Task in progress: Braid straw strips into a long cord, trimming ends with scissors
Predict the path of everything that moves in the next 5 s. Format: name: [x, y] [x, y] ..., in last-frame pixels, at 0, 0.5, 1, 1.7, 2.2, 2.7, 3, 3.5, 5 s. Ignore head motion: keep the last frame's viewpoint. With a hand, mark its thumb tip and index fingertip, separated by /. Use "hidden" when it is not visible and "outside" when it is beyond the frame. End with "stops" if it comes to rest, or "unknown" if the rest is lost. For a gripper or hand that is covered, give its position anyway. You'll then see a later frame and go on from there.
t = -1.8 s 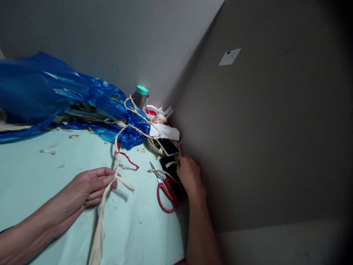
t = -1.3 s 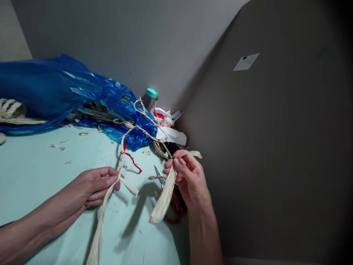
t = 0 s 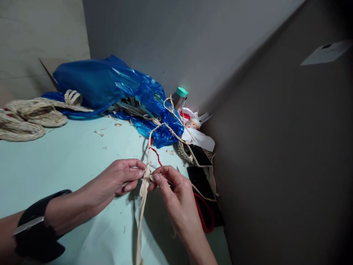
wide pale straw strip: [154, 182] [149, 193] [156, 175] [161, 176] [162, 206] [159, 211] [156, 215] [154, 213] [154, 187]
left hand: [146, 171]/[148, 173] [148, 172]/[151, 175] [149, 173]/[153, 175] [150, 172]/[149, 180] [147, 170]/[145, 177] [146, 174]/[150, 174] [141, 175]/[149, 172] [152, 178]/[157, 174] [148, 172]/[146, 181]
right hand: [156, 173]/[152, 181] [140, 192]/[138, 191] [151, 177]/[151, 175] [149, 176]/[150, 173] [150, 180]/[152, 168] [149, 179]/[152, 172] [155, 179]/[154, 178] [156, 178]/[154, 180] [143, 183]/[148, 183]

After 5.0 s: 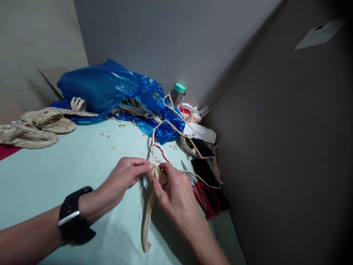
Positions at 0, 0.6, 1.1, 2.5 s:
wide pale straw strip: [162, 178] [165, 198] [169, 218] [162, 213]
left hand: [155, 166]/[155, 174] [153, 168]/[148, 177] [154, 171]/[152, 173] [151, 167]/[150, 166]
right hand: [152, 175]/[156, 176] [153, 187]/[144, 178] [150, 166]/[146, 175] [148, 170]/[148, 181]

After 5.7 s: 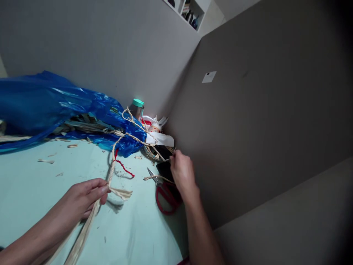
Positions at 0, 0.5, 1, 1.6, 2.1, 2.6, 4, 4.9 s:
wide pale straw strip: hidden hidden [54, 255] [60, 248] [61, 249] [58, 256] [62, 248] outside
pale straw strip: [173, 154] [172, 155] [149, 168] [137, 192] [110, 186] [117, 187] hidden [145, 195]
right hand: [171, 158]/[171, 159] [178, 161]/[175, 161] [153, 163]/[152, 165] [131, 170]/[126, 183] [114, 188]/[116, 185] [116, 190]/[115, 193] [116, 187]/[121, 195] [117, 199]/[112, 200]

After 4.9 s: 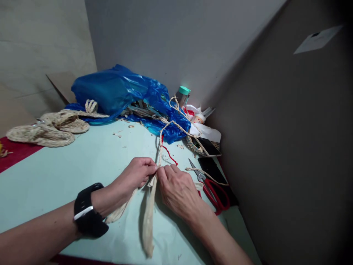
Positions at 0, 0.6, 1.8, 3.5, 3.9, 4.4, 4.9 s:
braided straw cord: [159, 151] [161, 151] [158, 152] [153, 152] [151, 152] [151, 153] [154, 153]
left hand: [160, 169]/[154, 173] [160, 170]/[158, 174] [145, 187]/[154, 183] [149, 174]/[140, 177] [149, 178]/[142, 178] [148, 179]/[142, 186] [147, 178]/[151, 180]
right hand: [163, 179]/[159, 179] [162, 173]/[162, 178] [152, 171]/[149, 176] [145, 187]/[144, 180] [154, 179]/[153, 181] [150, 173]/[152, 184] [151, 176]/[147, 184]

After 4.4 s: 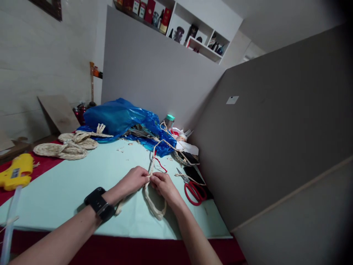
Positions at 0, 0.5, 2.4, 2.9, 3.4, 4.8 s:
right hand: [151, 177]/[153, 185] [152, 177]/[150, 183] [152, 185]/[149, 183] [149, 188]/[150, 183] [147, 174]/[148, 185] [152, 179]/[150, 180]

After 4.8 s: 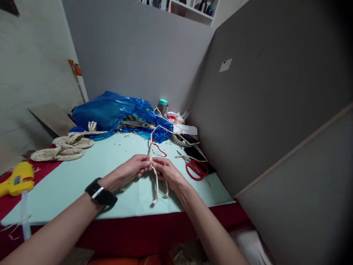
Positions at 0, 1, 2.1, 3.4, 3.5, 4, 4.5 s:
right hand: [150, 164]/[148, 166] [151, 173]/[148, 172] [148, 166]/[150, 175] [150, 166]/[154, 168] [150, 165]/[153, 168] [153, 171]/[155, 179] [149, 190]/[143, 188]

